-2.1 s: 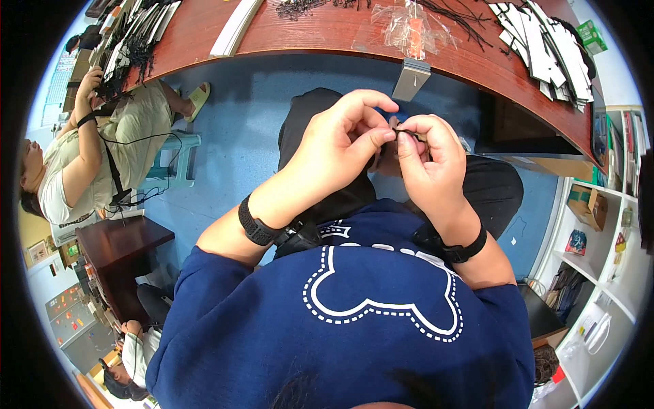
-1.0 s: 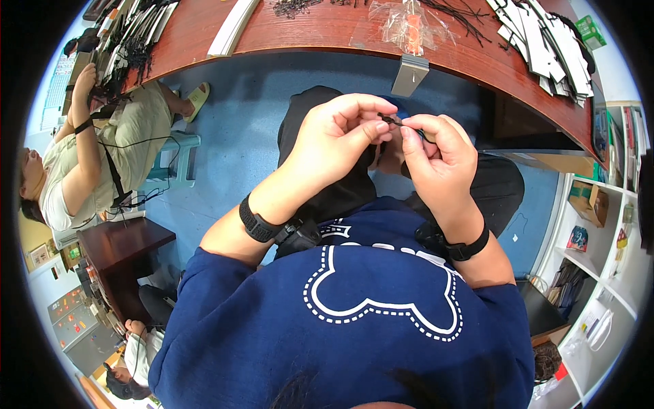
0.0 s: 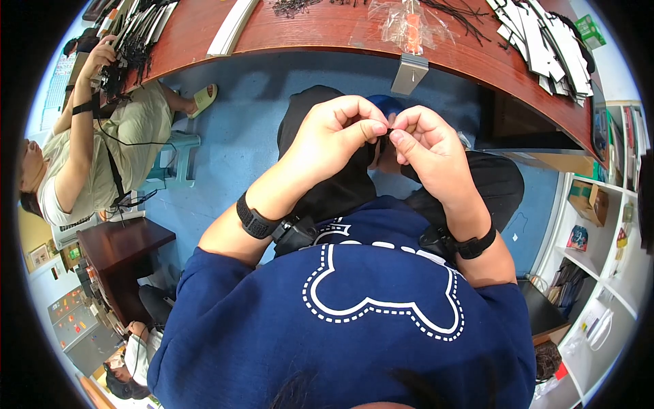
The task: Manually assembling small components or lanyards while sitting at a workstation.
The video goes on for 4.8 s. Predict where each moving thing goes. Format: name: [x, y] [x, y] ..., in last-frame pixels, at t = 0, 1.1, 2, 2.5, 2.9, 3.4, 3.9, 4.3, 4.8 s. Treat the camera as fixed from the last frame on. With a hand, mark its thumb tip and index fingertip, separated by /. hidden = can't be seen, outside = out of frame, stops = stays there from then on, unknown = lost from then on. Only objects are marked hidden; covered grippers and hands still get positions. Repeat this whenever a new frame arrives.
black cord: [389, 130] hidden hidden [411, 115] [408, 98] [409, 99] hidden hidden hidden
left hand: [380, 125]/[382, 126] [364, 140]/[362, 128] [385, 141]/[387, 128] [387, 145]/[388, 141] [392, 145]/[390, 140] [389, 139]/[391, 131] [395, 106]/[399, 66] [391, 119]/[397, 76] [388, 99]/[396, 63]
right hand: [392, 133]/[392, 130] [378, 125]/[380, 121] [396, 137]/[388, 136] [423, 106]/[414, 102] [415, 97]/[407, 93] [413, 105]/[407, 98] [409, 106]/[420, 78] stops

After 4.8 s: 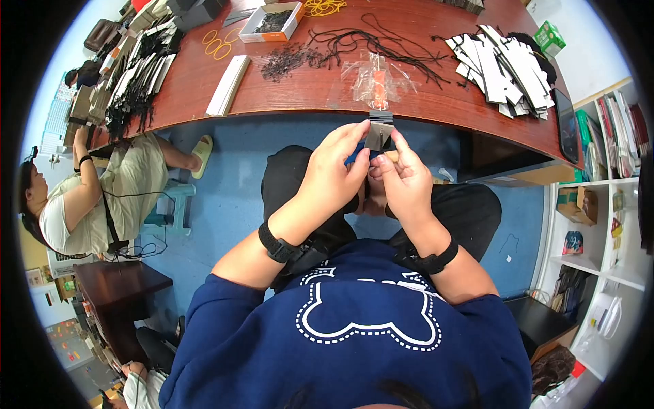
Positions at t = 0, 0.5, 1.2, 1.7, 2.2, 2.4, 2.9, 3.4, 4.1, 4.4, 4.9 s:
white paper hang tag: [378, 136] [379, 137] [382, 148] [378, 162] [368, 137] [364, 127] [336, 162] [402, 113] [497, 52] [482, 61] hidden
left hand: [362, 151]/[367, 119] [363, 158]/[369, 126] [371, 153]/[375, 142] [380, 140]/[380, 144] [385, 148]/[385, 148] [388, 162]/[392, 164] [378, 204]/[374, 200] [375, 178]/[372, 183] [238, 77]/[228, 67] [234, 84]/[220, 69] [228, 85]/[212, 72]
right hand: [379, 158]/[390, 130] [379, 157]/[390, 128] [386, 159]/[381, 169] [388, 157]/[389, 171] [387, 157]/[388, 172] [390, 163]/[391, 174] [379, 194]/[380, 171] [387, 195]/[374, 187] [489, 56]/[504, 31] [481, 78]/[487, 55] [449, 121]/[449, 107]

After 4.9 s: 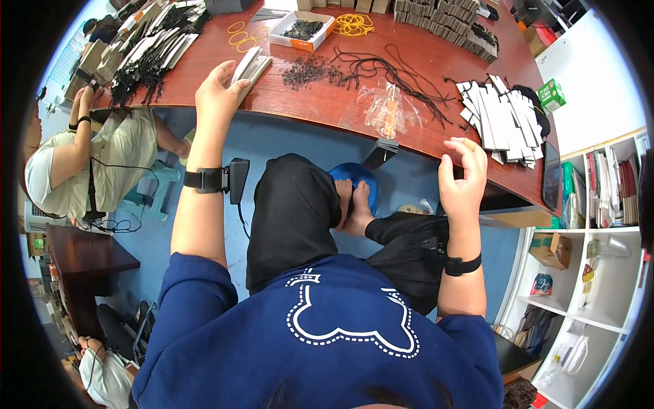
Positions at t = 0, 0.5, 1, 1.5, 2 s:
white paper hang tag: [244, 66] [246, 72] [329, 118] [380, 165] [380, 157]
left hand: [246, 80]/[233, 63] [247, 76]/[236, 69] [327, 139]/[326, 128] [374, 171]/[370, 174] [354, 164]/[356, 156]
right hand: [446, 158]/[448, 146] [438, 170]/[437, 162] [403, 183]/[403, 171] [389, 160]/[393, 163] [449, 118]/[457, 122]

